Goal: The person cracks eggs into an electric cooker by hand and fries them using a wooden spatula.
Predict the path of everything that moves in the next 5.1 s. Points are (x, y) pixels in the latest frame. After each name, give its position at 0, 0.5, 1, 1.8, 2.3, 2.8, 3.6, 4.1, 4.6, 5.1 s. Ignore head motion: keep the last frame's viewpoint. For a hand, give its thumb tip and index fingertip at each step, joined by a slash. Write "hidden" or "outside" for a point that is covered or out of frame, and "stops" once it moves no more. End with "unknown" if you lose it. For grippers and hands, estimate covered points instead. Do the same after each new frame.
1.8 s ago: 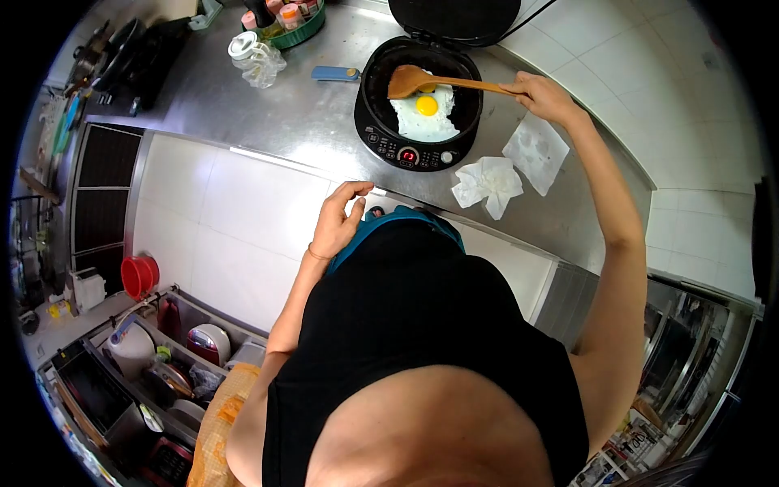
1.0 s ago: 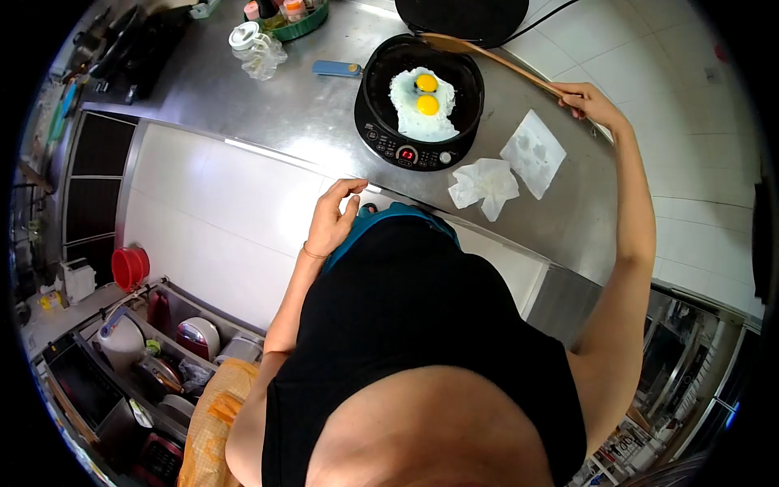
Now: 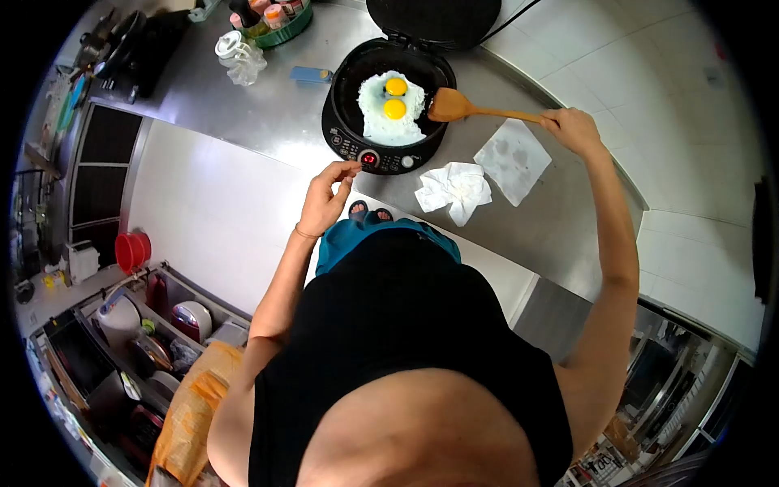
wooden spatula: (489, 111) (487, 101) (475, 79) (469, 72) (484, 72) (493, 93) (488, 122) stops
left hand: (349, 179)/(357, 166) (367, 204)/(374, 191) (361, 205)/(367, 191) (360, 204)/(365, 190) (362, 204)/(367, 190) (363, 212)/(370, 198) (383, 216)/(390, 203) (394, 213)/(402, 201) (389, 215)/(397, 203) (386, 215)/(394, 202)
right hand: (544, 122)/(544, 119) (545, 101)/(541, 96) (531, 68)/(530, 66) (525, 58)/(522, 56) (540, 59)/(539, 56) (556, 97)/(555, 94) (535, 167)/(539, 168) stops

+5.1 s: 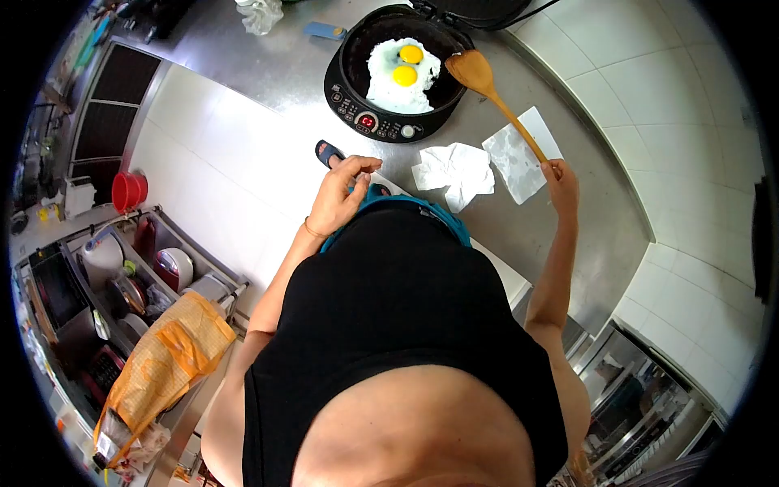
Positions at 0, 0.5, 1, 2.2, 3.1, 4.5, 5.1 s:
wooden spatula: (502, 106) (499, 108) (493, 97) (441, 79) (477, 103) (491, 72) (484, 90)
left hand: (367, 175)/(378, 163) (369, 175)/(379, 164) (368, 175)/(379, 164) (380, 141)/(390, 140) (376, 151)/(385, 150) (354, 142)/(362, 139) (354, 135)/(364, 133)
right hand: (543, 163)/(545, 166) (542, 164)/(545, 167) (530, 159)/(528, 162) (434, 136)/(432, 139) (474, 172)/(474, 169) (573, 74)/(548, 63) (559, 113)/(545, 97)

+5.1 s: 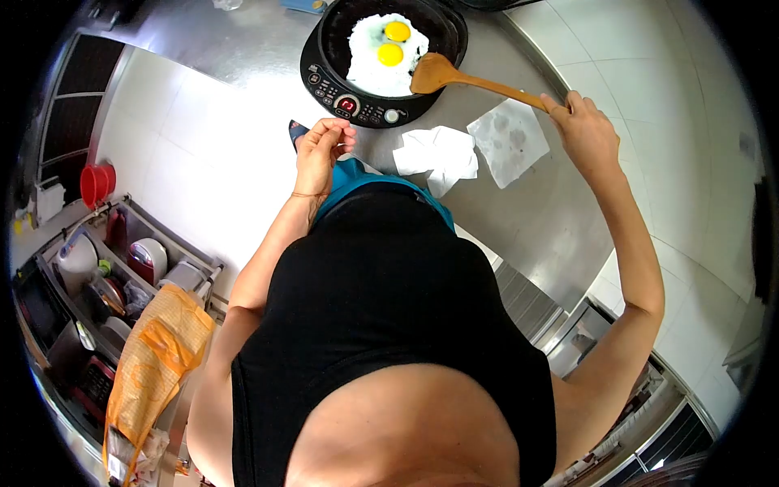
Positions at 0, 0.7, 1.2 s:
wooden spatula: (481, 83) (431, 28) (408, 25)
left hand: (336, 127)/(347, 124) (321, 133)/(331, 131) (328, 122)/(336, 120)
right hand: (560, 117)/(546, 98) (516, 31)/(506, 18) (484, 11)/(474, 1)

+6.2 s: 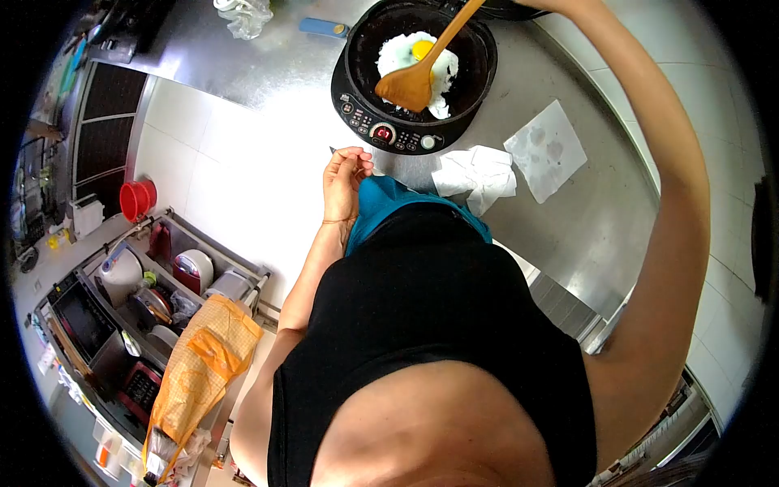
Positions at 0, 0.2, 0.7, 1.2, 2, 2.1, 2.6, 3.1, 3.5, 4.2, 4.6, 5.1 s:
wooden spatula: (441, 44) (433, 43) (448, 28) (452, 24) (468, 57) (473, 54) (472, 16) (452, 53) (458, 33) (446, 43) (459, 27) (474, 47)
right hand: outside outside outside outside (507, 8)/(503, 6) (510, 2)/(507, 0) outside outside outside outside outside outside

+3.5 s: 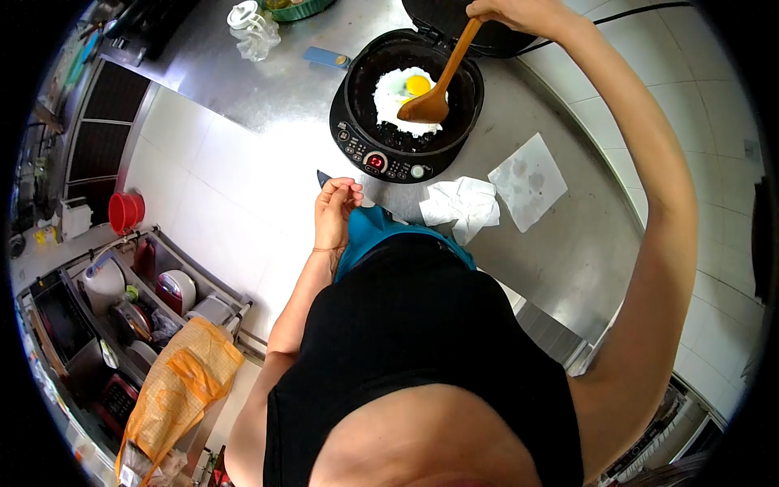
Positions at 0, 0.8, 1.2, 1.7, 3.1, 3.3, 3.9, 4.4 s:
wooden spatula: (452, 67) (441, 76) (453, 62) (465, 79) (526, 135) (520, 122) (515, 101) (502, 89)
left hand: (345, 185)/(352, 182) (346, 186)/(353, 182) (344, 184)/(353, 182) (349, 185)/(358, 182) (362, 195)/(370, 193) (356, 197)/(364, 196) (352, 192)/(362, 190) (353, 191)/(363, 187)
right hand: (485, 16)/(483, 18) (474, 31)/(473, 29) (497, 14)/(492, 15) (497, 29)/(497, 35) (584, 157)/(586, 165) (581, 131)/(586, 133) (578, 106)/(579, 106) (563, 88)/(564, 88)

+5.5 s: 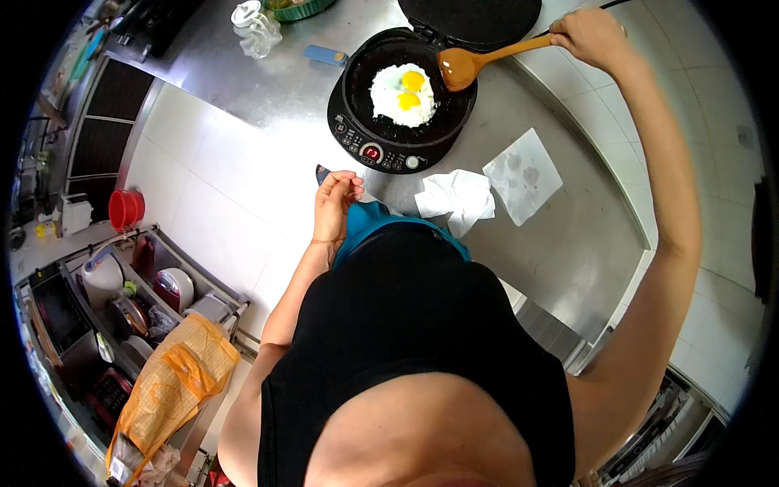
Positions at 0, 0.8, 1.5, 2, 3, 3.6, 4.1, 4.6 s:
wooden spatula: (502, 52) (501, 107) (491, 115) (491, 132) (470, 176) (413, 203) (374, 180) (372, 169)
left hand: (345, 177)/(353, 176) (349, 181)/(358, 178) (352, 183)/(361, 181) (351, 182)/(360, 179) (361, 180)/(370, 178) (408, 187)/(429, 201) (373, 164)/(387, 181) (371, 157)/(381, 173)
right hand: (555, 39)/(565, 36) (561, 105)/(563, 105) (554, 121)/(557, 119) (549, 151)/(553, 154) (497, 212)/(487, 186) (417, 214)/(403, 211) (370, 189)/(362, 191) (360, 183)/(356, 185)

